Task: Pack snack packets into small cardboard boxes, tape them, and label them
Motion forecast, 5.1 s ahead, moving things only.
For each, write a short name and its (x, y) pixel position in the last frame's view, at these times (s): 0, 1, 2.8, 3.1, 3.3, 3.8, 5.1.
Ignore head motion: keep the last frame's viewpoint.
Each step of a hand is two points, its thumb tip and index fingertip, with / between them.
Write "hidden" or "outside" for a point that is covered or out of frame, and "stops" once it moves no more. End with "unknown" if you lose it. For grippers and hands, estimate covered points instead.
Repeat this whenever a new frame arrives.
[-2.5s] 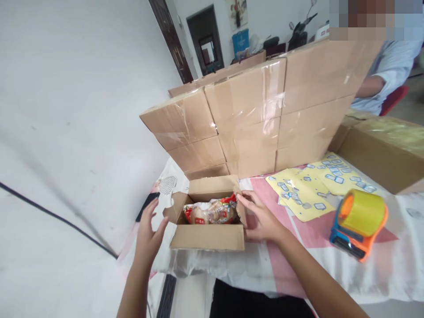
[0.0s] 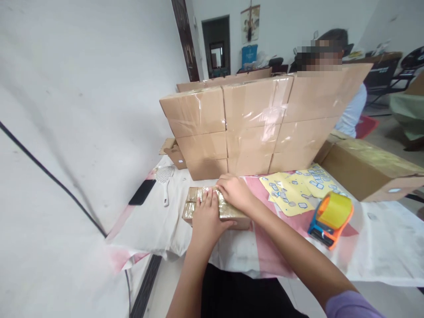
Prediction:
orange and blue tape dispenser with yellow tape: (331, 220) (331, 220) (300, 246) (300, 248) (296, 251) hidden hidden
left hand: (231, 221)/(217, 191) (233, 225)/(219, 202) (283, 268)/(283, 256) (290, 275)/(290, 265) (290, 276)/(292, 270) (300, 314)/(296, 309) (255, 294)/(257, 295)
right hand: (218, 186)/(218, 191) (222, 195)/(214, 194) (321, 250)/(299, 235) (330, 255)/(294, 247) (321, 263)/(296, 264) unknown

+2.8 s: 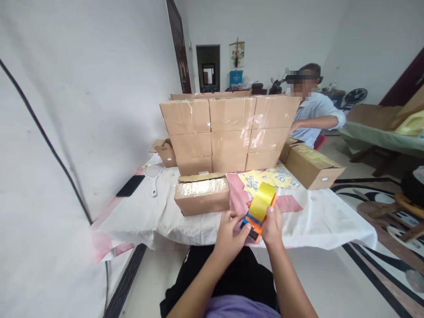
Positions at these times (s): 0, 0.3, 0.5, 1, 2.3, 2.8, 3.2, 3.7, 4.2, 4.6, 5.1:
orange and blue tape dispenser with yellow tape: (259, 210) (259, 212) (256, 215) hidden hidden (280, 204) (293, 195) stops
strip of clear tape: hidden hidden hidden hidden hidden (208, 244) (208, 239) (212, 225) (238, 198) (212, 181) (204, 180)
left hand: (245, 222)/(246, 216) (249, 226)/(251, 221) (250, 229)/(252, 226) (251, 243)/(252, 249) (226, 246)/(228, 249) (214, 233)/(216, 233) (209, 230)/(202, 211) (210, 229)/(204, 206) (182, 193)/(179, 183) (192, 183)/(197, 175) (199, 186)/(191, 171)
right hand: (267, 204)/(257, 201) (272, 207)/(255, 211) (266, 211)/(255, 220) unknown

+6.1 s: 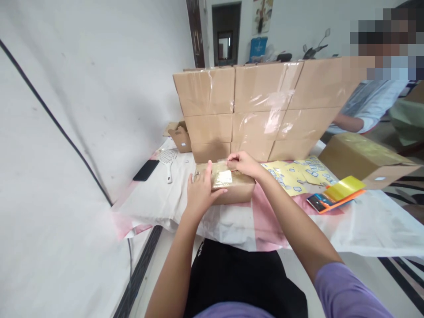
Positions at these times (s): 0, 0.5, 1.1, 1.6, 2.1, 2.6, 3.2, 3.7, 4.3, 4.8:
small cardboard box: (227, 183) (225, 182) (224, 182) (222, 180) (220, 177) (220, 176) (222, 173) stops
small blue-edged white label: hidden hidden hidden hidden hidden hidden (280, 171) (284, 183) (284, 181) (277, 177)
left hand: (225, 187)/(210, 160) (222, 187)/(223, 176) (235, 192)/(235, 174) (234, 193)/(236, 174) (232, 189)/(232, 170) (232, 189)/(231, 170) (267, 182)/(267, 172) (280, 179)/(280, 187) (281, 180)/(283, 186) (276, 181)/(278, 183)
right hand: (224, 164)/(229, 168) (225, 165)/(230, 160) (256, 164)/(253, 167) (305, 182)/(301, 181) (326, 166)/(324, 167) (318, 176)/(319, 174) (281, 169)/(288, 176) (283, 180)/(293, 186) (283, 180)/(291, 184) (279, 180)/(279, 176)

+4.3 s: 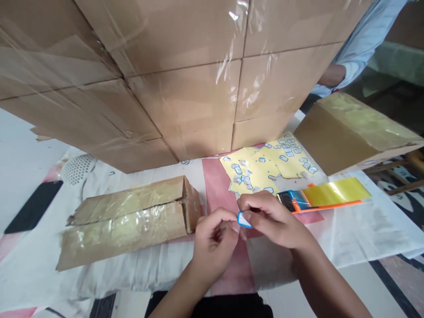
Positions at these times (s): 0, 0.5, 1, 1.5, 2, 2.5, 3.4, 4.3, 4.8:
small blue-edged white label: (244, 220) (233, 205) (229, 206) (229, 207) (230, 209) (229, 210) (228, 207) stops
left hand: (238, 221)/(241, 231) (232, 212)/(236, 215) (226, 212)/(232, 215) (229, 213)/(229, 216) (223, 212)/(229, 217) (224, 211)/(228, 218) (223, 210)/(229, 216) (226, 208)/(226, 216) (223, 207)/(224, 216)
right hand: (241, 215)/(256, 225) (235, 214)/(234, 209) (237, 209)/(230, 210) (235, 212)/(232, 216) (234, 213)/(231, 215) (234, 210)/(231, 214) (234, 211)/(232, 214) (232, 209)/(236, 214) (232, 205)/(236, 211)

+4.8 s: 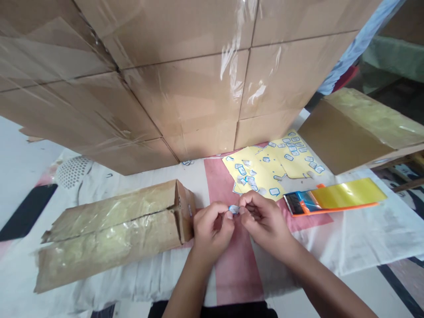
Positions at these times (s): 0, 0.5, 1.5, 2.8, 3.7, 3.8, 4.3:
small blue-edged white label: (234, 209) (233, 209) (233, 210) (231, 210) (224, 208) (225, 211) (223, 224)
left hand: (230, 211)/(230, 221) (229, 211)/(229, 222) (227, 213)/(229, 223) (225, 215)/(226, 226) (219, 213)/(223, 222) (219, 212)/(223, 222) (227, 222)/(218, 234)
right hand: (239, 209)/(244, 216) (240, 209)/(243, 214) (243, 205)/(245, 213) (245, 205)/(247, 210) (251, 199)/(253, 203) (256, 192)/(258, 197) (252, 180)/(250, 182)

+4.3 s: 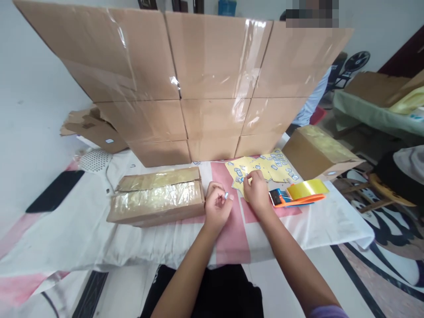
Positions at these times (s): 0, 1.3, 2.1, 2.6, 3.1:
small blue-edged white label: (227, 196) (230, 203) (210, 203) (207, 209) (204, 210)
left hand: (230, 194)/(224, 203) (226, 199)/(224, 205) (161, 245)/(171, 243) (105, 230)/(102, 225) (121, 222)/(123, 220)
right hand: (247, 178)/(245, 179) (230, 210)/(237, 208) (213, 200)/(218, 203) (214, 210)/(214, 211) (205, 210)/(210, 209)

